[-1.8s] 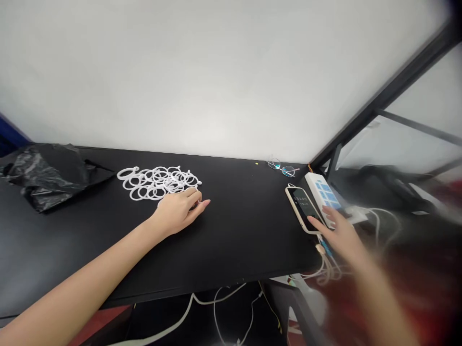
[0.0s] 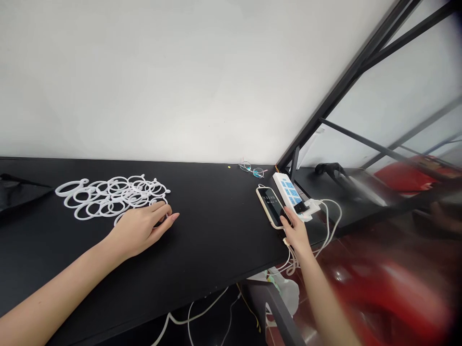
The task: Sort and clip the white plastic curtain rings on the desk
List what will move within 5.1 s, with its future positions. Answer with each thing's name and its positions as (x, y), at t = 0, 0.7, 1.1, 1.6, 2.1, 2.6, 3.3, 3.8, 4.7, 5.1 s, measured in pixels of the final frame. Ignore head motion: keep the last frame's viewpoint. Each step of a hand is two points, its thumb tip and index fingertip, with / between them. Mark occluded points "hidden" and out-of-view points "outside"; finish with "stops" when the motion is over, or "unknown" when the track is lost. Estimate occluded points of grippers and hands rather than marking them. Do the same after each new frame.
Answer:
right hand: (282, 216)/(282, 208) (281, 216)/(281, 208) (274, 212)/(284, 202) (266, 208)/(281, 195) (281, 214)/(282, 204) (279, 215)/(281, 203) (280, 214)/(280, 203) (279, 212)/(280, 202) (276, 208)/(279, 198) (277, 206)/(280, 198)

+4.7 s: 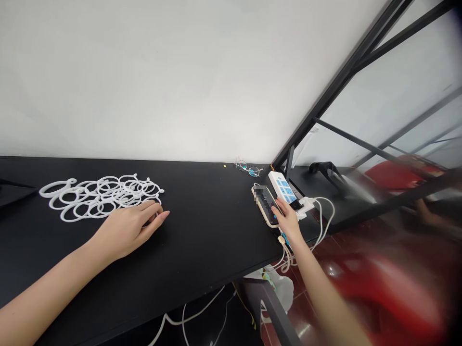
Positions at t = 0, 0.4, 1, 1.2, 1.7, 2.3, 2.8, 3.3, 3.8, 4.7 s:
pile of white curtain rings: (102, 195) (102, 195) (102, 195) (102, 195) (102, 195) (102, 195) (130, 190) (141, 192) (161, 201) (164, 204)
left hand: (164, 214)/(156, 221) (164, 213)/(156, 220) (154, 199)/(152, 216) (150, 196)/(147, 216) (161, 205)/(167, 224) (163, 209)/(161, 227) (105, 174)/(102, 183) (137, 188)/(134, 182) (156, 190)/(161, 189) (134, 201)/(138, 201)
right hand: (271, 206)/(275, 197) (273, 204)/(275, 196) (185, 222)/(178, 212) (162, 211)/(158, 211) (162, 220)/(173, 231) (164, 219)/(175, 231) (174, 200)/(176, 207) (176, 198)/(175, 191) (180, 211)/(179, 198) (168, 183)/(162, 182)

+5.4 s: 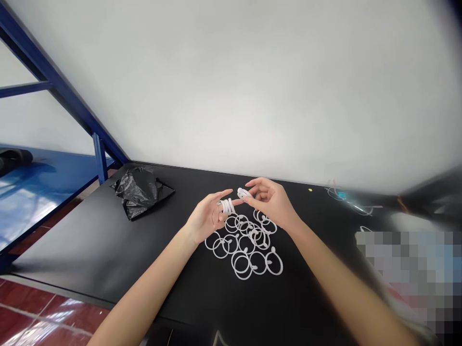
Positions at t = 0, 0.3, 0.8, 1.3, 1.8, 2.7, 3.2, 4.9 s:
bunch of white curtain rings: (227, 206) (227, 203) (225, 199) (224, 201) (231, 208) (242, 220) (241, 213) (228, 233)
left hand: (223, 193)/(233, 191) (219, 191)/(234, 185) (214, 187)/(229, 182) (209, 184)/(229, 180) (222, 192)/(239, 189) (258, 270)/(272, 247) (255, 248)/(263, 243) (251, 238)/(242, 244)
right hand: (243, 198)/(245, 189) (246, 197)/(243, 190) (243, 204)/(240, 204) (238, 214)/(236, 213) (247, 193)/(244, 193) (229, 230)/(220, 216) (235, 199)/(231, 210) (220, 227)/(216, 229)

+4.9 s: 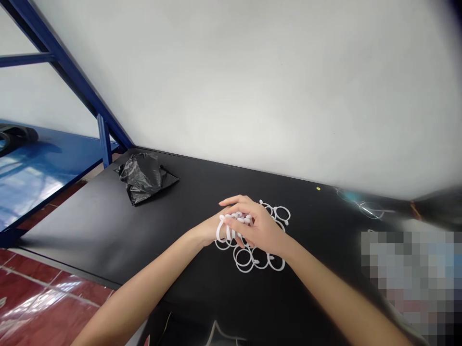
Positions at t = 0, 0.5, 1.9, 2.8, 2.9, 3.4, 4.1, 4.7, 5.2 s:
bunch of white curtain rings: (232, 227) (227, 214) (243, 234) (253, 229) (253, 229) (259, 236) stops
left hand: (256, 233)/(246, 239) (247, 212)/(250, 206) (248, 235)/(246, 232) (238, 227)/(238, 231) (237, 230)/(238, 232) (245, 236)/(243, 243) (242, 232)/(242, 240) (247, 225)/(253, 226) (248, 232)/(243, 236)
right hand: (225, 220)/(221, 222) (230, 239)/(233, 211) (245, 233)/(244, 269) (243, 235)/(245, 251) (242, 237)/(245, 257) (250, 247)/(250, 270) (252, 239)/(249, 265) (260, 228)/(249, 253) (257, 238)/(240, 260)

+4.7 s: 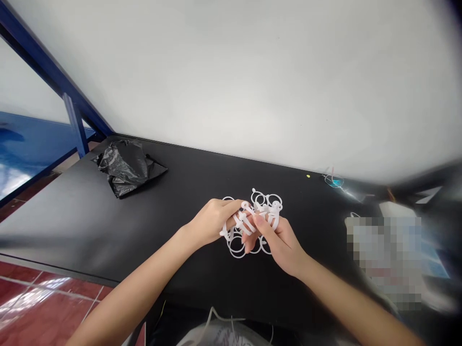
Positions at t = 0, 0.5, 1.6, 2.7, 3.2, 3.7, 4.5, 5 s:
bunch of white curtain rings: (253, 220) (252, 221) (262, 217) (265, 219) (250, 229) (202, 182) (195, 181) (195, 181)
left hand: (241, 213)/(246, 213) (242, 220)/(237, 224) (245, 209)/(238, 221) (245, 212)/(233, 225) (253, 227)/(258, 222) (202, 182)/(208, 177) (210, 223)/(205, 215) (209, 226)/(213, 220)
right hand: (254, 215)/(243, 240) (251, 225)/(234, 246) (252, 223)/(249, 240) (253, 225)/(254, 247) (246, 240)/(231, 246) (267, 208)/(262, 206) (250, 241)/(245, 230) (248, 231)/(240, 229)

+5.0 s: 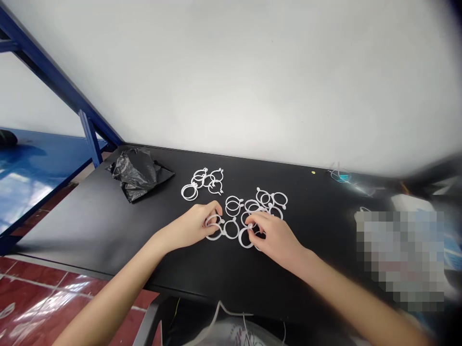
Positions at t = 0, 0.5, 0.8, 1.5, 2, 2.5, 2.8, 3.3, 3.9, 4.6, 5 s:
bunch of white curtain rings: (214, 225) (224, 228) (224, 228) (238, 224) (227, 222) (228, 211) (221, 204) (217, 205) (261, 199) (282, 173) (271, 175)
left hand: (217, 226)/(220, 220) (229, 226)/(235, 215) (220, 225)/(227, 218) (250, 216)/(247, 204) (250, 218)/(250, 207) (235, 205)/(239, 200) (227, 194)/(233, 191) (228, 191)/(235, 190) (283, 188)/(290, 165) (305, 169)/(316, 158) (303, 156)/(322, 149)
right hand: (255, 229)/(248, 228) (252, 226)/(249, 227) (253, 224)/(244, 221) (252, 213)/(256, 207) (243, 211)/(245, 211) (259, 204)/(251, 202) (238, 210)/(234, 208) (239, 201)/(233, 201) (282, 175)/(288, 172) (316, 192)/(317, 166) (270, 205)/(278, 170)

